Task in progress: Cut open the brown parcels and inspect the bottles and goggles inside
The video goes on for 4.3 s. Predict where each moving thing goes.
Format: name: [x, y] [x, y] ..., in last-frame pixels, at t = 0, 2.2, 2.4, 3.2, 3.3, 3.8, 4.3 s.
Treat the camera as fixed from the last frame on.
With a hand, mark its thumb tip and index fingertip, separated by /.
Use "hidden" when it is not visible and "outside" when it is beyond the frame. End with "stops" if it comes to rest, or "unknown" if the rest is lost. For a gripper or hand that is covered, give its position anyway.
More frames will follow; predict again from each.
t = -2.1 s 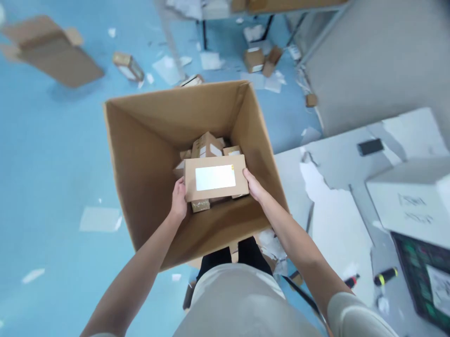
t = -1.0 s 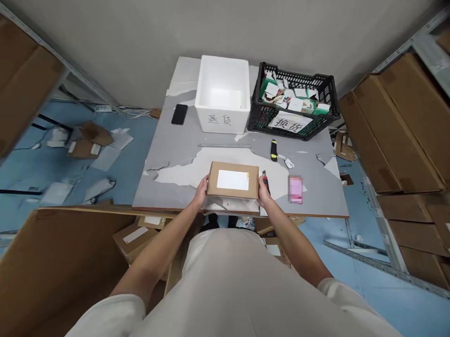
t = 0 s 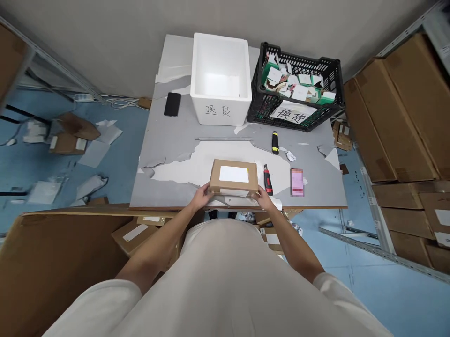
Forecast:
red and black utility knife: [268, 180] [268, 180] [268, 180] [267, 179] [267, 178] [276, 157] [228, 171]
left hand: [214, 190]/[213, 182] [215, 183]/[212, 177] [215, 177]/[212, 171] [215, 179]/[211, 174] [215, 180]/[210, 174] [223, 193]/[229, 184] [222, 188]/[229, 183]
right hand: [251, 194]/[250, 184] [252, 184]/[253, 181] unknown

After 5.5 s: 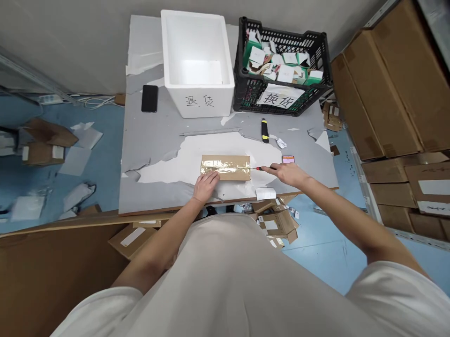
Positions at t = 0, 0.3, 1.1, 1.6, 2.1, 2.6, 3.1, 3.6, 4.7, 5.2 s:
small brown cardboard parcel: [226, 168] [227, 169] [227, 168] [227, 168] [226, 165] [228, 166] [223, 164] [218, 162] hidden [218, 163]
red and black utility knife: [267, 168] [268, 173] [264, 189] [259, 178] [244, 142] [254, 175] [254, 176] [253, 155] [256, 179] [265, 175]
left hand: [215, 182]/[223, 178] [226, 183]/[223, 167] [226, 182]/[222, 157] [210, 159]/[208, 150] [212, 184]/[210, 186] [217, 153]/[212, 144] [209, 151]/[206, 148] [205, 171]/[200, 153] unknown
right hand: [281, 173]/[264, 168] [271, 176]/[268, 167] [266, 194]/[262, 185] [255, 179]/[257, 178] [241, 143]/[244, 142] [252, 175]/[252, 174] [251, 176]/[252, 172] [250, 161]/[251, 153] [257, 187]/[251, 174] [259, 184]/[261, 181]

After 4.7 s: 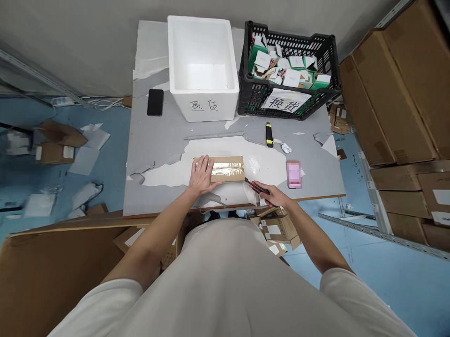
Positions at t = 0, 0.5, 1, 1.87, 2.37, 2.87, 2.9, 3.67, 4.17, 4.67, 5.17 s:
red and black utility knife: [258, 188] [268, 182] [248, 173] [253, 174] [252, 168] [251, 156] [251, 156] [215, 167] [212, 169] [259, 169] [259, 174]
right hand: [259, 194]/[254, 180] [261, 191]/[264, 187] [240, 180]/[243, 173] [245, 180]/[248, 174] [244, 174]/[249, 174] [244, 163]/[250, 167] [244, 163]/[250, 166] [223, 169]/[210, 164] [221, 173]/[211, 166] [271, 171]/[258, 167] [263, 180]/[260, 169]

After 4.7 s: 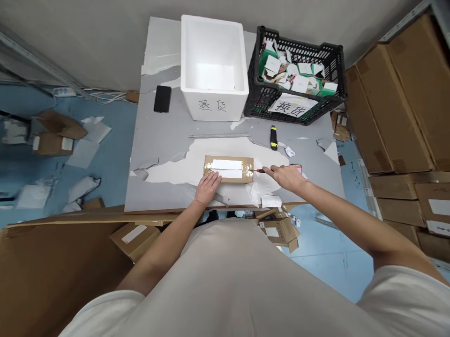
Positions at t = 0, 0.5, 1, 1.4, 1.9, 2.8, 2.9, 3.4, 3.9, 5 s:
red and black utility knife: [265, 170] [267, 176] [267, 176] [265, 175] [267, 178] [268, 187] [263, 182] [260, 161] [255, 150] [263, 160]
left hand: [214, 184]/[222, 178] [229, 185]/[224, 158] [228, 185]/[224, 159] [228, 185]/[224, 159] [229, 185]/[224, 159] [226, 177]/[222, 157] [216, 163]/[215, 152] [210, 175]/[207, 171] [217, 185]/[212, 183] [207, 170]/[199, 163]
right hand: [278, 174]/[264, 169] [269, 182]/[266, 171] [268, 182]/[266, 170] [266, 182]/[265, 171] [267, 184]/[263, 173] [266, 187]/[267, 181] [260, 183]/[261, 181] [256, 159]/[258, 158] [250, 151]/[254, 149] [257, 162]/[260, 158]

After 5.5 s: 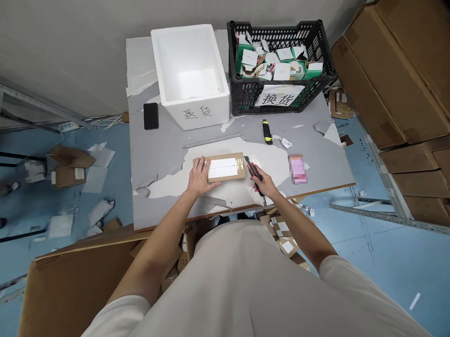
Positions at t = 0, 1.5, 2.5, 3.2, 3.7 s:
red and black utility knife: [254, 172] [266, 180] [252, 172] stops
left hand: [221, 184]/[211, 161] [221, 184]/[210, 161] [215, 190]/[214, 177] [204, 186]/[205, 166] [203, 180]/[208, 172]
right hand: [252, 179]/[254, 164] [268, 186]/[265, 173] [225, 167]/[219, 159] [226, 179]/[221, 170] [230, 180]/[225, 179]

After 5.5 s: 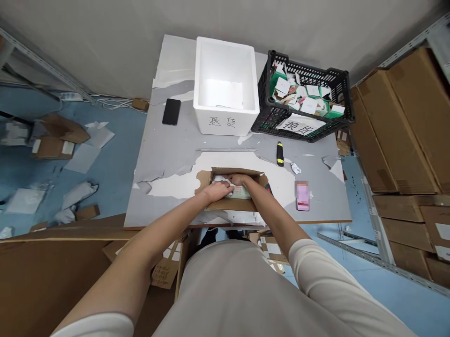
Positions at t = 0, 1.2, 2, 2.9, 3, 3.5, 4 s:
small brown cardboard parcel: [234, 188] [235, 187] [235, 187] [235, 185] [234, 184] [227, 176] [237, 185]
crumpled white packing paper: [224, 183] [244, 171] [179, 191] [179, 186] stops
green and white product box: [240, 192] [240, 192] [240, 192] [235, 184] [236, 184] [242, 172] [275, 212]
left hand: [226, 189]/[230, 191] [234, 179]/[228, 170] [184, 187]/[175, 183] [213, 199]/[217, 202] [213, 199]/[217, 202] [214, 190]/[217, 193] [260, 230]/[255, 183]
right hand: [226, 182]/[225, 180] [257, 168]/[262, 166] [186, 198]/[177, 191] [224, 193]/[212, 183] [224, 192]/[213, 182] [244, 181]/[245, 164] [268, 222]/[283, 204]

